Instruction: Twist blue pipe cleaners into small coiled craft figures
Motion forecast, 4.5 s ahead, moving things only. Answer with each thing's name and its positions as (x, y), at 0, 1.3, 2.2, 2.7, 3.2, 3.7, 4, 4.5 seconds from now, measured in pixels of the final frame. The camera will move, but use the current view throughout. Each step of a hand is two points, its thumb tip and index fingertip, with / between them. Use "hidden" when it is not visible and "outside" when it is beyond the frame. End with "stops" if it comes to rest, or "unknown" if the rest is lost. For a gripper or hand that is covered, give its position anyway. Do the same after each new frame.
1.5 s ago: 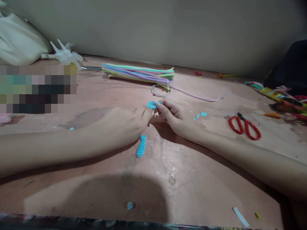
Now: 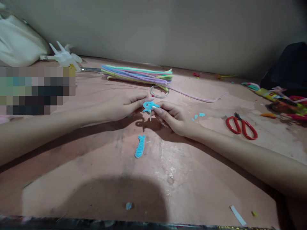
blue pipe cleaner: (149, 107) (148, 108) (152, 115) (150, 112) (156, 100) (153, 104) (153, 107) (150, 108)
left hand: (151, 105)/(144, 112) (145, 98)/(144, 98) (151, 106)/(145, 104) (154, 105)/(146, 108) (148, 111)/(152, 115) (150, 115)/(143, 112) (149, 108)/(147, 108) (153, 102)/(146, 108)
right hand: (154, 107)/(150, 116) (150, 108)/(152, 116) (150, 116)/(153, 120) (151, 112)/(148, 121) (154, 96)/(161, 110) (154, 102)/(156, 112) (153, 107)/(151, 114) (152, 107)/(147, 112)

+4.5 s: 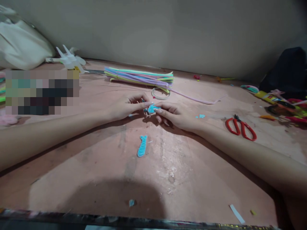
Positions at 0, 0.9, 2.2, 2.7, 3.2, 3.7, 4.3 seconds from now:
left hand: (155, 103)/(147, 109) (149, 111)/(145, 117) (147, 108)/(142, 114) (144, 109)/(144, 114) (146, 113)/(144, 117) (146, 117)/(145, 118) (137, 117)/(139, 123)
right hand: (154, 109)/(148, 113) (151, 111)/(151, 120) (154, 112)/(148, 118) (153, 113)/(149, 118) (152, 115)/(150, 121) (155, 108)/(153, 113) (156, 112)/(150, 113)

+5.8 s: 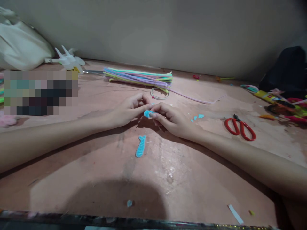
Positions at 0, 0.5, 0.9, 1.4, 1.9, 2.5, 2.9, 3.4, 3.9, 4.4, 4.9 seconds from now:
blue pipe cleaner: (148, 114) (151, 109) (153, 105) (154, 105) (154, 107) (152, 105) (154, 107) (151, 111) (150, 115) (148, 119) (150, 111)
left hand: (155, 104)/(149, 109) (153, 110)/(151, 115) (157, 98)/(149, 109) (152, 110)/(141, 117) (152, 106)/(146, 116) (157, 99)/(150, 115) (158, 107)/(154, 112) (159, 108)/(155, 105) (161, 110)/(150, 105) (157, 110)/(150, 102) (149, 111)/(143, 103)
right hand: (149, 113)/(150, 117) (151, 109)/(155, 114) (151, 105)/(155, 113) (152, 107)/(155, 115) (149, 111)/(150, 118) (149, 106)/(154, 119) (149, 108)/(153, 118) (148, 113)/(152, 122) (146, 118)/(152, 125) (147, 123)/(158, 132) (150, 109)/(156, 119)

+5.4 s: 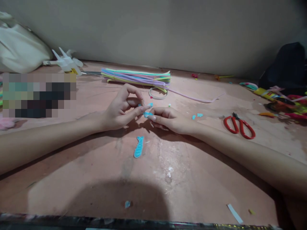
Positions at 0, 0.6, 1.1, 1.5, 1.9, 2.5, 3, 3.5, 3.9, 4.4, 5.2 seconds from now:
blue pipe cleaner: (148, 114) (146, 111) (147, 116) (149, 109) (149, 108) (152, 112) (151, 112) (148, 111) (147, 111) (148, 116) (153, 108)
left hand: (149, 109)/(138, 100) (141, 110)/(137, 117) (146, 115)/(143, 121) (149, 117)/(142, 119) (149, 117)/(143, 115) (152, 109)/(142, 119) (153, 110)/(144, 120) (150, 108)/(138, 119) (153, 107)/(144, 113) (156, 108)/(143, 115) (162, 107)/(144, 124)
right hand: (145, 116)/(149, 124) (148, 114)/(146, 120) (148, 116)/(147, 124) (148, 107)/(152, 117) (151, 108)/(154, 119) (146, 115)/(144, 119) (149, 113)/(149, 121) (149, 106)/(150, 119) (149, 110)/(146, 119) (145, 115)/(150, 126) (153, 95)/(155, 118)

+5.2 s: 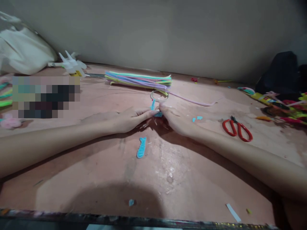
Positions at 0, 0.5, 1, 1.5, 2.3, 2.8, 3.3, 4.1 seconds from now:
blue pipe cleaner: (156, 111) (154, 105) (156, 111) (150, 99) (148, 98) (153, 111) (151, 110) (151, 108)
red-handled scissors: (236, 128) (197, 111) (167, 97) (144, 86) (164, 100) (163, 103) stops
left hand: (165, 109)/(147, 125) (161, 103)/(143, 119) (162, 111)/(156, 126) (154, 97)/(146, 115) (154, 103)/(153, 111) (150, 115)/(151, 106) (153, 115)/(144, 112) (155, 110)/(153, 116)

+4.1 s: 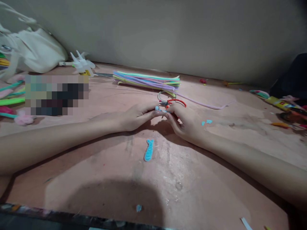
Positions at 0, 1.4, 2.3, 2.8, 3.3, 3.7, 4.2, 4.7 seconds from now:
blue pipe cleaner: (160, 109) (161, 108) (163, 109) (164, 114) (163, 116) (162, 115) stops
red-handled scissors: (173, 105) (170, 104) (179, 108) (177, 117) (177, 120) (176, 121) (173, 121) (171, 114)
left hand: (163, 111)/(161, 118) (167, 111)/(158, 119) (168, 110)/(162, 121) (170, 117)/(162, 126) (173, 124)/(160, 131) (174, 125)/(158, 132) (173, 125)/(158, 134) (170, 121)/(159, 129)
right hand: (164, 114)/(167, 120) (171, 108)/(169, 103) (170, 111)/(176, 106) (170, 119)/(176, 118) (170, 123)/(181, 123) (171, 121)/(177, 122) (168, 123)/(175, 121) (169, 118)/(171, 118)

